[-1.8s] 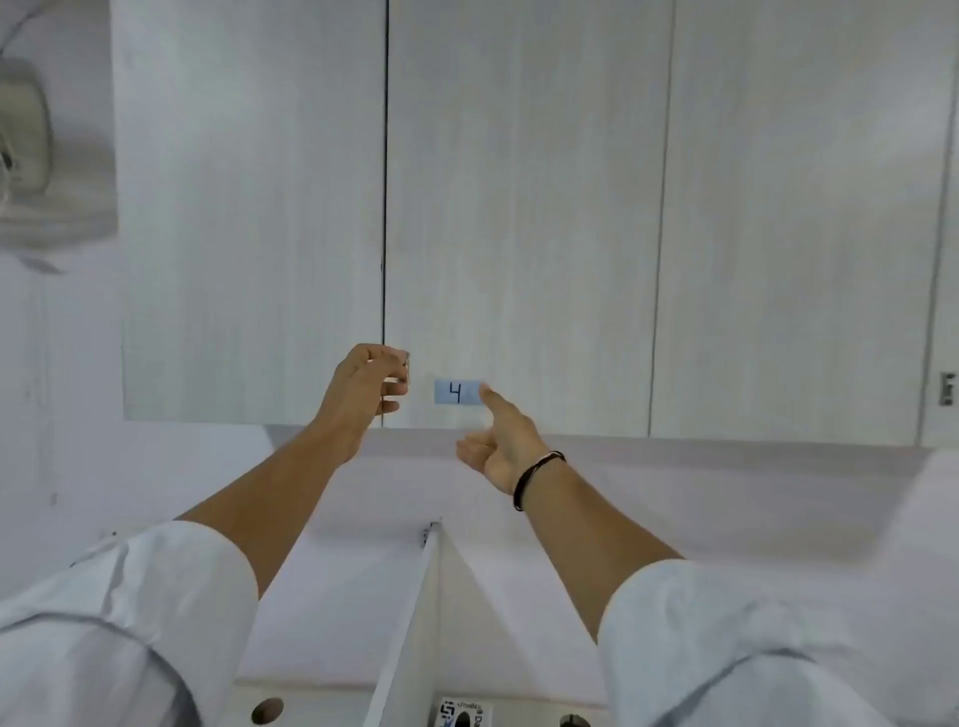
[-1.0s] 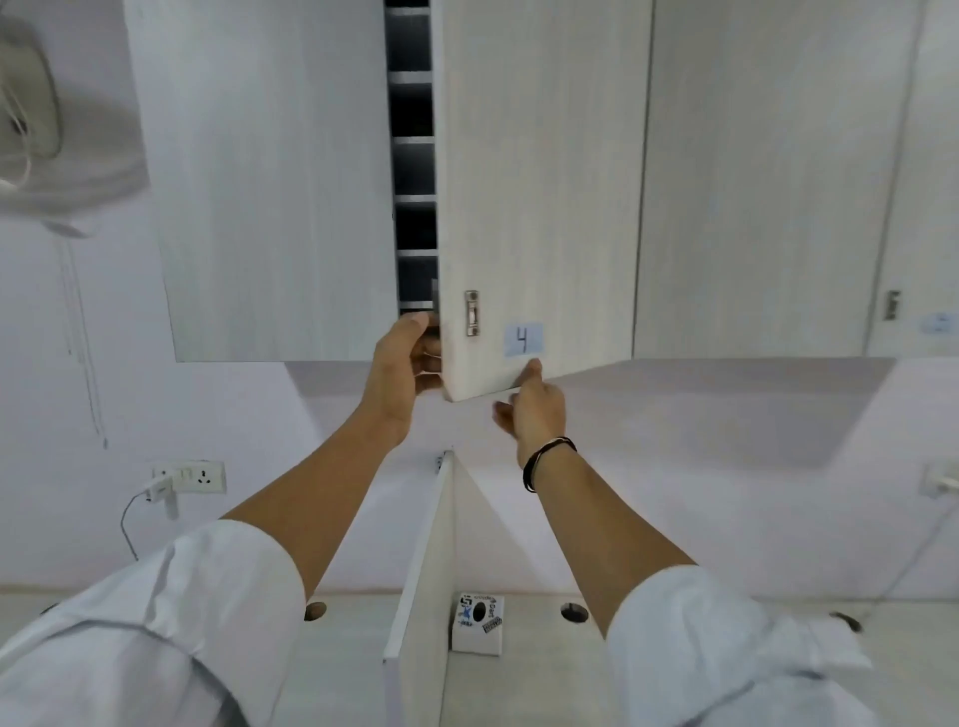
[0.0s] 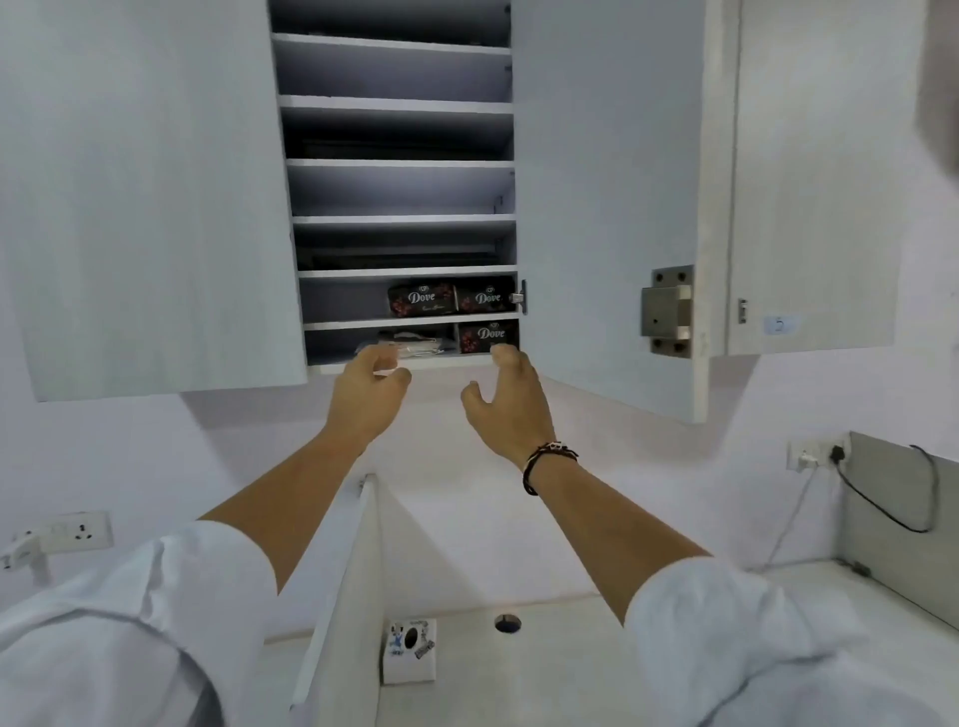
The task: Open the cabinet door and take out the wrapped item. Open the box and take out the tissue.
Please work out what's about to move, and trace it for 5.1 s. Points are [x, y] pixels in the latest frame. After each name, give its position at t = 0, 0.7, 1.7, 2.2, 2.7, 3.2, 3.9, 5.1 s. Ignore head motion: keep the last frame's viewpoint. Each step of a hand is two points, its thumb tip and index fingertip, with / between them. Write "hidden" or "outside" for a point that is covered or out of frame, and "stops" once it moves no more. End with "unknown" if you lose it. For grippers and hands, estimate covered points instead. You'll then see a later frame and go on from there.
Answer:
clear and black plastic wrapper: [412, 345] [395, 348] [468, 669] [474, 717] [474, 717] [474, 717] [474, 717] [448, 688]
stack of white tissues: hidden [395, 349] [472, 680] outside outside outside outside [455, 707]
white tissue box with stickers: [409, 649] [409, 649] [409, 649] [409, 649] [409, 652] [468, 697] outside outside
grey square box lid: hidden hidden hidden hidden hidden [449, 631] [450, 714] [455, 717]
left hand: [403, 370]/[399, 353] [388, 357]/[375, 343] [461, 676]/[426, 646] [429, 679]/[413, 684] [390, 650]/[403, 664] [456, 680]/[453, 688] outside outside
right hand: [472, 386]/[493, 352] [428, 363]/[417, 349] [503, 683]/[500, 668] [431, 665]/[425, 642] [421, 665]/[414, 639] [468, 685]/[469, 689] outside [499, 718]/[491, 705]

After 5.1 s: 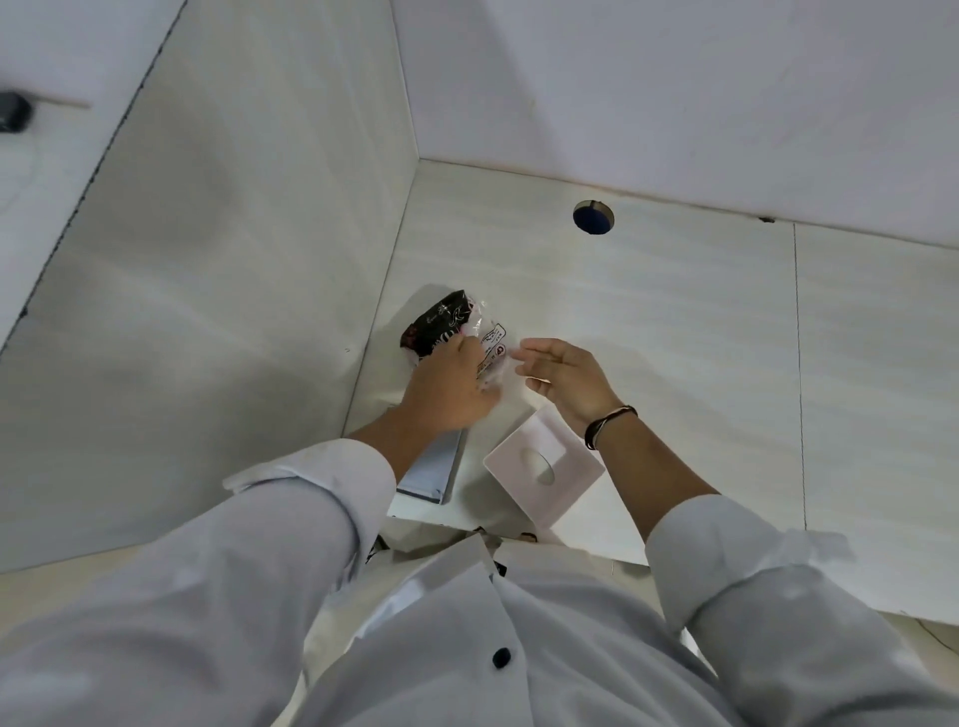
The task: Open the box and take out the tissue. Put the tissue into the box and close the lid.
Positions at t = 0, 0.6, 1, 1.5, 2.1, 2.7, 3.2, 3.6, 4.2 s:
clear and black plastic wrapper: [458, 333] [469, 383] [456, 383] [464, 388] [480, 368] [426, 347] [588, 307] [582, 323] [488, 371]
stack of white tissues: [470, 339] [474, 388] [457, 381] [468, 386] [491, 368] [568, 352] [527, 359] [518, 375] [535, 322]
left hand: [497, 387]/[477, 363] [469, 337]/[467, 357] [488, 355]/[452, 358] [450, 347]/[454, 362] [456, 347]/[438, 333] [354, 340]/[360, 326] [476, 301]/[512, 319] [515, 329]/[519, 334] [434, 307]/[486, 334]
right hand: [526, 373]/[521, 352] [484, 346]/[503, 371] [489, 347]/[471, 364] [506, 377]/[489, 375] [517, 372]/[509, 380] [573, 347]/[569, 342] [535, 357]/[528, 330] [511, 365]/[506, 330] [538, 333]/[542, 306]

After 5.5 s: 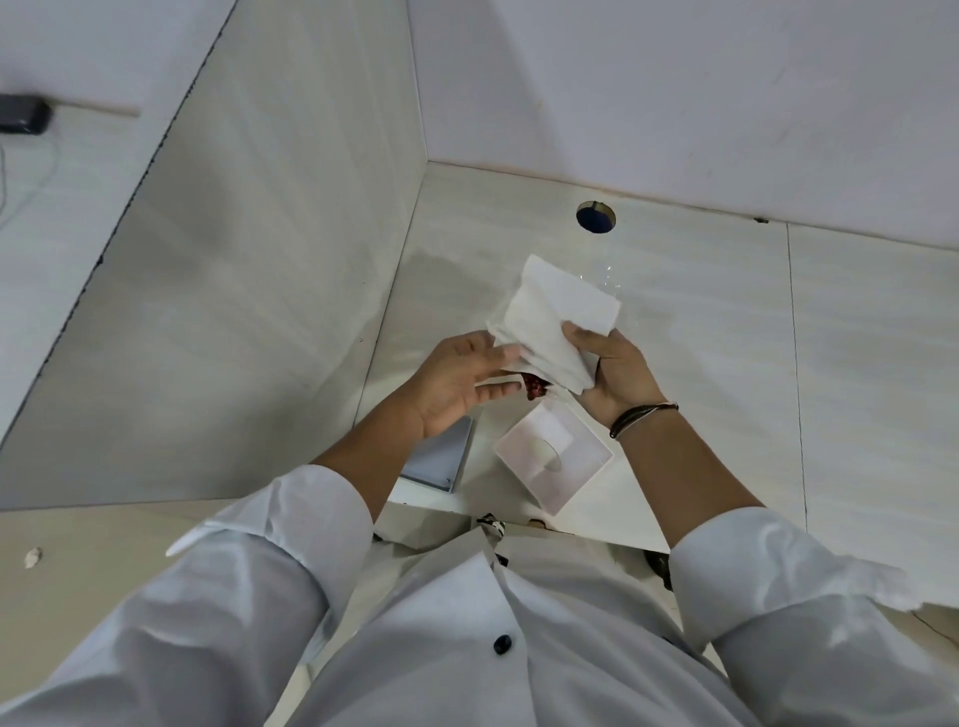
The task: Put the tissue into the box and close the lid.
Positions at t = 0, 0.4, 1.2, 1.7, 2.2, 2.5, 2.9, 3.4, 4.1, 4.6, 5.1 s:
clear and black plastic wrapper: [536, 384] [520, 389] [599, 289] [583, 290] [520, 331] [525, 332] [524, 329] [533, 331] [518, 328] [477, 310] [458, 326]
stack of white tissues: [556, 322] [550, 328] [556, 338] [555, 346] [555, 446] [544, 452] [548, 452] [544, 451] [540, 438] [534, 400] [530, 396]
white tissue box with stickers: [553, 454] [553, 454] [553, 454] [553, 454] [554, 461] [546, 459] [551, 452] [552, 450] [541, 436] [535, 401] [533, 397]
grey square box lid: [439, 454] [439, 454] [439, 454] [439, 454] [439, 454] [439, 454] [439, 454] [439, 454] [439, 454] [439, 454] [404, 448]
left hand: [516, 350]/[523, 348] [496, 344]/[507, 351] [500, 332]/[515, 340] [499, 312]/[516, 335] [513, 432]/[504, 369] [499, 427]/[505, 368] [502, 427]/[506, 368] [507, 427]/[517, 371] [517, 404]/[498, 389] [498, 387]/[471, 347] [453, 440]/[442, 368]
right hand: [558, 331]/[555, 309] [566, 345]/[559, 314] [565, 348]/[557, 314] [567, 358]/[564, 320] [576, 432]/[564, 404] [552, 434]/[555, 403] [570, 411]/[569, 396] [577, 424]/[572, 418] [575, 418]/[581, 423] [564, 409]/[581, 388] [566, 376]/[602, 366]

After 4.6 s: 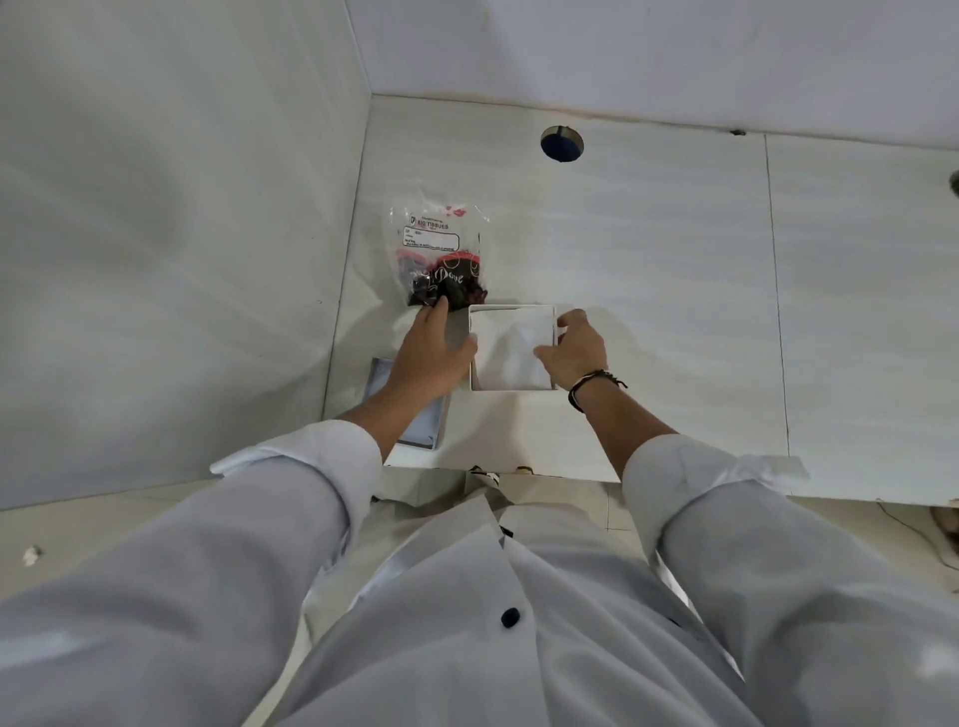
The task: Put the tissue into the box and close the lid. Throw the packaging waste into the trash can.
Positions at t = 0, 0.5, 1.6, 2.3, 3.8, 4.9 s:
clear and black plastic wrapper: [441, 258] [422, 276] [445, 269] [449, 260] [429, 14] [605, 516]
white tissue box with stickers: [511, 348] [508, 343] [509, 351] [506, 348] [451, 145] [420, 133]
grey square box lid: [405, 403] [364, 408] [503, 353] [497, 337] hidden hidden
left hand: [471, 337]/[440, 298] [431, 396]/[411, 323] [482, 349]/[437, 290] [475, 337]/[445, 290] [406, 25]/[406, 10] [546, 504]/[548, 496]
right hand: [542, 353]/[559, 330] [541, 319]/[578, 304] [526, 317]/[537, 317] [501, 302]/[539, 307] [463, 116]/[470, 156] [671, 558]/[675, 552]

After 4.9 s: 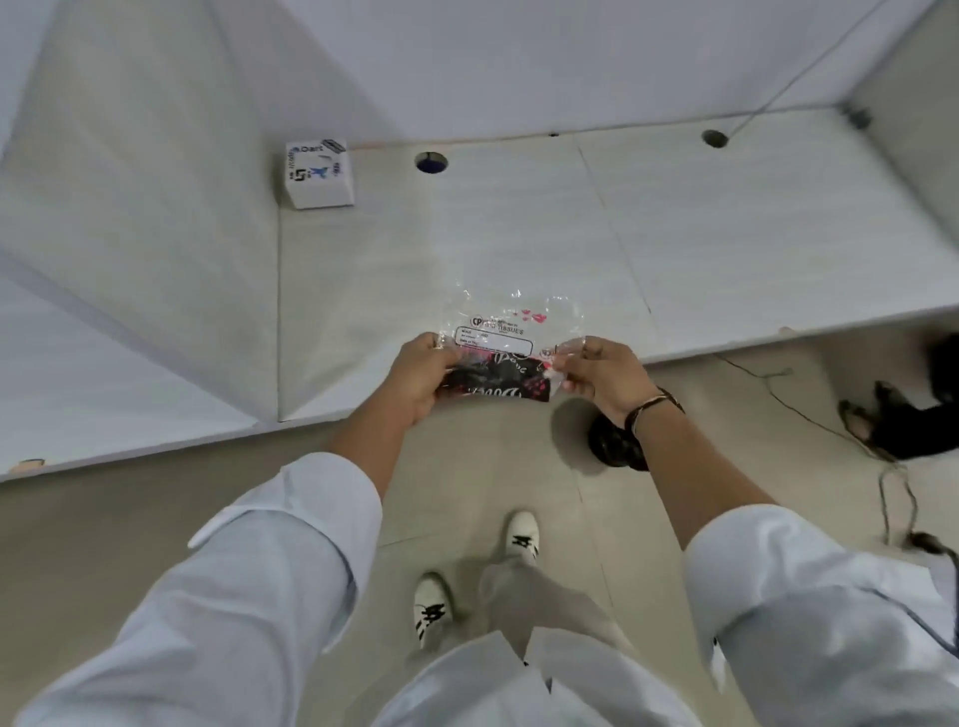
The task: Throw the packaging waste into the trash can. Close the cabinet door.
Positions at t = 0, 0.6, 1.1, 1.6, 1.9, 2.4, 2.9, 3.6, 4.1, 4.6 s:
clear and black plastic wrapper: [503, 354] [700, 412] [636, 422] hidden hidden hidden hidden hidden hidden hidden
left hand: [461, 363]/[459, 352] [665, 392]/[660, 391] [638, 409]/[639, 409] [626, 402]/[628, 397] [558, 370]/[560, 359] unknown
right hand: [559, 369]/[559, 361] [718, 428]/[711, 428] [640, 446]/[643, 428] [654, 409]/[652, 400] [616, 371]/[606, 358] unknown

